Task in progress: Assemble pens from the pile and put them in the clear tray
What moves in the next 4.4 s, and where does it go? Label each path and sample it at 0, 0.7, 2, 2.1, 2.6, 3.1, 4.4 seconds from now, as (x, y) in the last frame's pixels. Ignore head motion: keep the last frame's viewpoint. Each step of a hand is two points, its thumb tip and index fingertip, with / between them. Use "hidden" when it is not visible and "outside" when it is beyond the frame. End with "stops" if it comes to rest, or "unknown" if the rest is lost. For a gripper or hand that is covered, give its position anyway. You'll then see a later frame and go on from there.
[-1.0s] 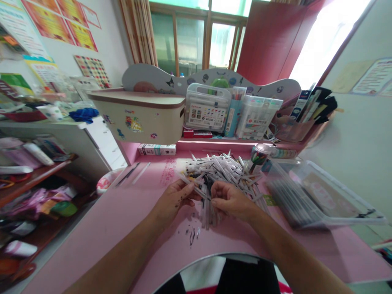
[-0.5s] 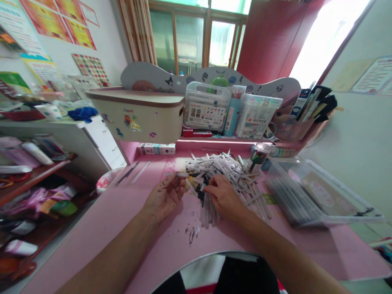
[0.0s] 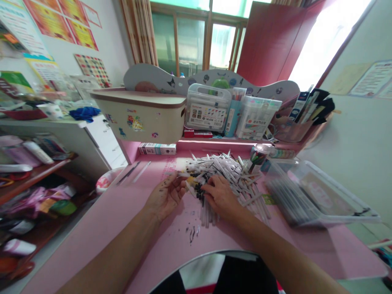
white pen: (182, 175) (181, 175) (183, 178) (182, 177) (189, 182) (192, 183) (193, 184)
left hand: (177, 175)/(179, 174) (176, 175)/(178, 175) (182, 178)/(185, 177) (184, 176)/(185, 177) (191, 183)/(192, 179) (194, 184)/(195, 179) (199, 186)/(197, 181)
right hand: (205, 193)/(201, 191) (199, 201)/(200, 199) (207, 216)/(205, 218) (207, 213)/(205, 215) (212, 190)/(208, 186) (212, 190)/(215, 186) (215, 184)/(213, 193)

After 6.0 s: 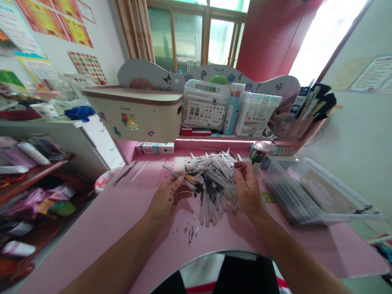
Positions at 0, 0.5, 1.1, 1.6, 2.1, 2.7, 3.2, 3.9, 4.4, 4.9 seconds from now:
white pen: (179, 178) (181, 182) (186, 181) (200, 191) (205, 192) (208, 194) (208, 192) (303, 152) (304, 181) (307, 192)
left hand: (187, 177)/(187, 179) (187, 183)/(189, 176) (193, 184)/(194, 181) (205, 194)/(206, 197) (206, 198)/(209, 201) (205, 199)/(210, 203) (208, 198)/(210, 201) (196, 185)/(193, 172) stops
right hand: (234, 171)/(232, 166) (224, 180)/(224, 180) (222, 182)/(220, 181) (219, 178)/(215, 174) (216, 182)/(214, 174) (215, 182)/(212, 190) (214, 181)/(212, 189) (305, 147)/(316, 139) (297, 168)/(299, 163) (295, 176)/(294, 172)

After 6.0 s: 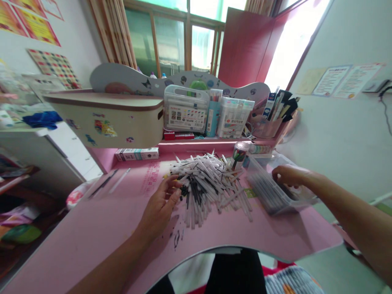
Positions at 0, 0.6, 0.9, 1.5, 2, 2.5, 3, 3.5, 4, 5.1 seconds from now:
white pen: hidden hidden hidden (181, 193) (168, 187) (162, 185) stops
left hand: (180, 189)/(179, 178) (177, 187)/(177, 179) (179, 190)/(181, 182) (185, 192)/(186, 189) (169, 182)/(172, 185) (162, 182)/(163, 182) (160, 183)/(162, 181) (160, 183)/(162, 181) (162, 183)/(164, 182) (159, 181)/(161, 180)

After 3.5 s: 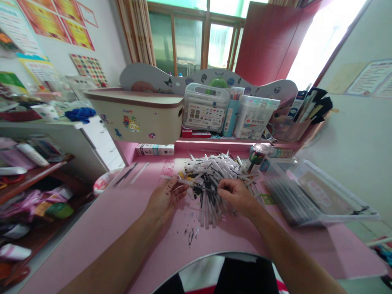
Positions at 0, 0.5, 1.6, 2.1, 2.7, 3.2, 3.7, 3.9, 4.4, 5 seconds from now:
left hand: (177, 179)/(179, 177) (179, 179)/(181, 178) (176, 177)/(178, 176) (181, 178)/(183, 176) (186, 178)/(185, 175) (187, 178)/(185, 176) (188, 179)/(187, 177) (188, 179)/(187, 177) (190, 180)/(188, 177) (179, 177)/(180, 180)
right hand: (218, 192)/(220, 196) (219, 191)/(222, 195) (194, 194)/(195, 197) (205, 186)/(206, 182) (203, 185)/(203, 181) (205, 183)/(205, 184) (206, 184)/(206, 186) (208, 181)/(207, 187) (207, 184)/(207, 187) (206, 188)/(204, 186)

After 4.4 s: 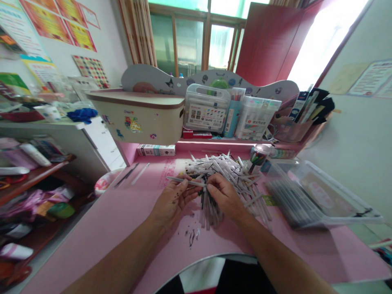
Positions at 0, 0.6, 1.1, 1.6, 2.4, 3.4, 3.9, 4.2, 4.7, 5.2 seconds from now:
white pen: (186, 181) (178, 183) (178, 189) (185, 191) (199, 190) (201, 191) (206, 185) (326, 159) (314, 186) (310, 198)
left hand: (191, 180)/(189, 178) (180, 178)/(181, 181) (185, 180)/(185, 182) (190, 183)/(193, 186) (203, 193)/(204, 196) (200, 194)/(206, 199) (202, 194)/(204, 183) (196, 190)/(194, 174) stops
right hand: (208, 185)/(208, 188) (207, 189)/(205, 187) (200, 191)/(200, 183) (205, 181)/(201, 182) (211, 175)/(205, 176) (205, 180)/(206, 185) (213, 178)/(214, 177) (316, 162)/(325, 154) (305, 169)/(309, 167) (294, 184)/(285, 180)

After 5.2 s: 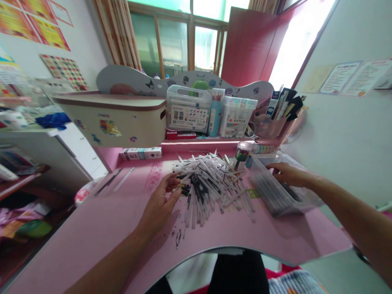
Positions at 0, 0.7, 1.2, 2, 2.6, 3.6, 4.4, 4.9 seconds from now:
white pen: hidden hidden hidden (161, 180) (163, 182) (163, 185) (171, 186) (169, 183)
left hand: (181, 187)/(178, 176) (168, 180)/(167, 174) (165, 179)/(163, 177) (167, 178)/(171, 182) (167, 179)/(171, 185) (159, 180)/(160, 180) (164, 180)/(166, 180) (159, 180)/(160, 181)
right hand: (273, 176)/(266, 173) (221, 174)/(215, 173) (178, 201)/(181, 197) (203, 181)/(200, 184) (201, 199)/(202, 199) (206, 210)/(205, 210) (185, 187)/(183, 193) (182, 193)/(181, 192)

